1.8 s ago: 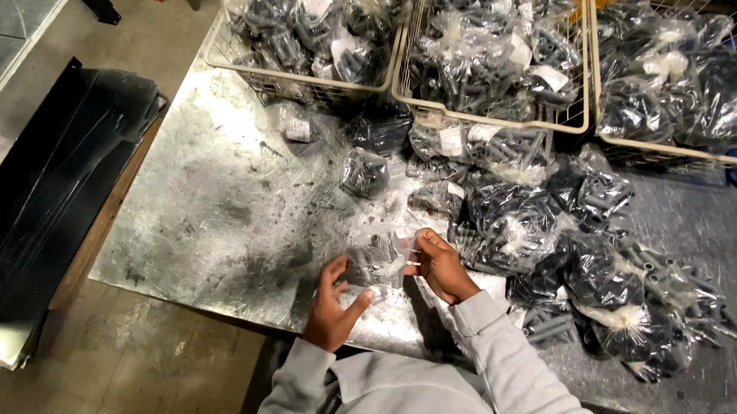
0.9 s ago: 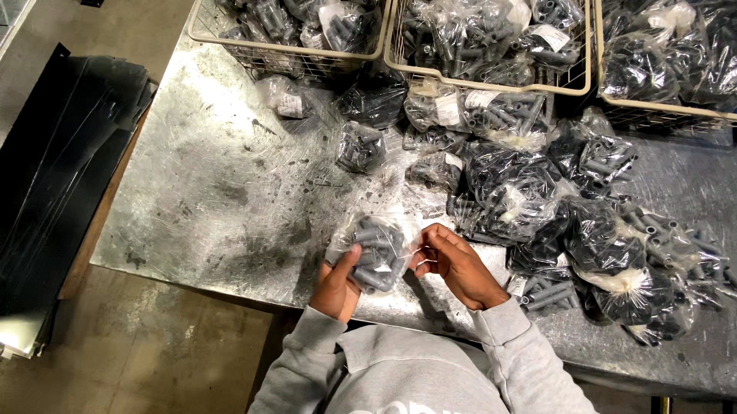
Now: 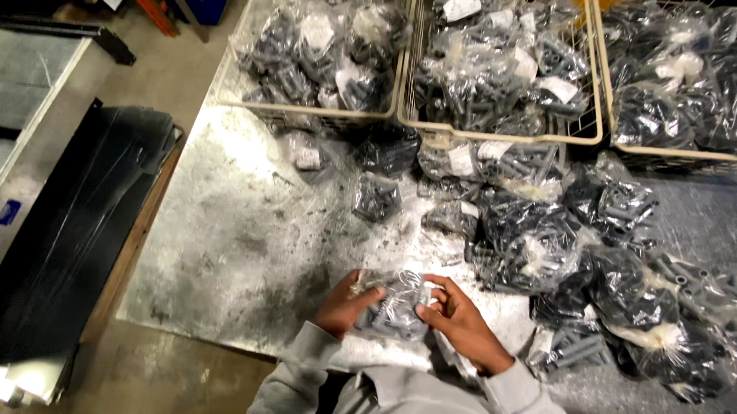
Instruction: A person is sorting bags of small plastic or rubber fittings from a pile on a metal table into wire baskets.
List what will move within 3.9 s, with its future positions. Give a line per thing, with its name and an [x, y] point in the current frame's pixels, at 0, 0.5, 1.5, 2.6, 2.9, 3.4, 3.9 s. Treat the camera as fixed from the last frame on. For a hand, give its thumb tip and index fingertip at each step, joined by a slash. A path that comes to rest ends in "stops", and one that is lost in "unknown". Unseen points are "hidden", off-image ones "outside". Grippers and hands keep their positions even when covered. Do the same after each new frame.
clear bag of grey tube fittings: [393, 304] [309, 39] [314, 41] [314, 41] hidden hidden hidden
small labelled bag of grey fittings: [375, 197] [375, 197] [380, 200] [470, 299] [494, 309] [460, 355] [448, 334]
left hand: [384, 287]/[375, 268] [287, 16]/[285, 36] [385, 196]/[347, 192] [480, 353]/[474, 311] [432, 327]/[423, 309] [421, 332]/[415, 307] [432, 322]/[433, 312]
right hand: [420, 308]/[420, 279] [447, 304]/[446, 302] [430, 311]/[429, 305] [505, 281]/[452, 276] [544, 291]/[480, 278] [487, 313]/[451, 328] [466, 295]/[450, 287]

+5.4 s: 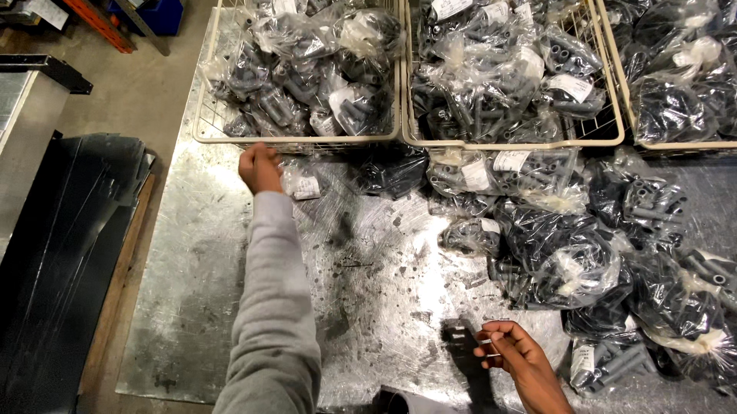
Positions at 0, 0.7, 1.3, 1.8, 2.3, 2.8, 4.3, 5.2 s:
clear bag of grey fittings with white label: [302, 182] [318, 197] [436, 315] [463, 354] [459, 336] [375, 230] [317, 67] [317, 67]
knotted bag of black fittings: [391, 173] [391, 173] [391, 173] [391, 173] [391, 173] [391, 173] [395, 168] [414, 272]
left hand: [264, 146]/[265, 144] [311, 199]/[306, 198] [417, 326]/[417, 325] [425, 361]/[435, 359] [412, 354]/[430, 346] [349, 237]/[359, 239] [386, 190]/[369, 149] [389, 281]/[385, 281]
right hand: [497, 331]/[483, 329] [489, 328]/[476, 328] [505, 314]/[452, 310] [526, 303]/[455, 299] [534, 302]/[453, 298] [500, 305]/[460, 306] [510, 332]/[486, 332] [487, 323]/[470, 321]

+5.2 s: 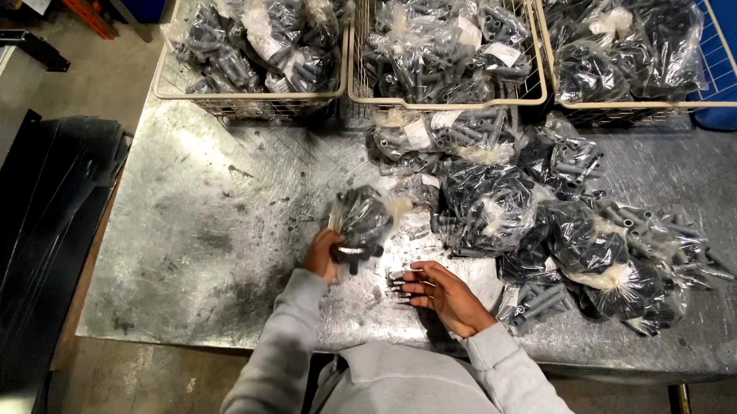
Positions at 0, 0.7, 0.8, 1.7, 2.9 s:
knotted bag of black fittings: [363, 223] [408, 279] [406, 283] [412, 255] [398, 258]
left hand: [343, 235]/[339, 235] [367, 277]/[371, 264] [370, 275]/[375, 260] [426, 290]/[408, 252] [362, 246]/[385, 240]
right hand: [426, 267]/[413, 267] [479, 242]/[429, 244] [483, 245]/[428, 242] [480, 249]/[433, 230] [474, 257]/[443, 253]

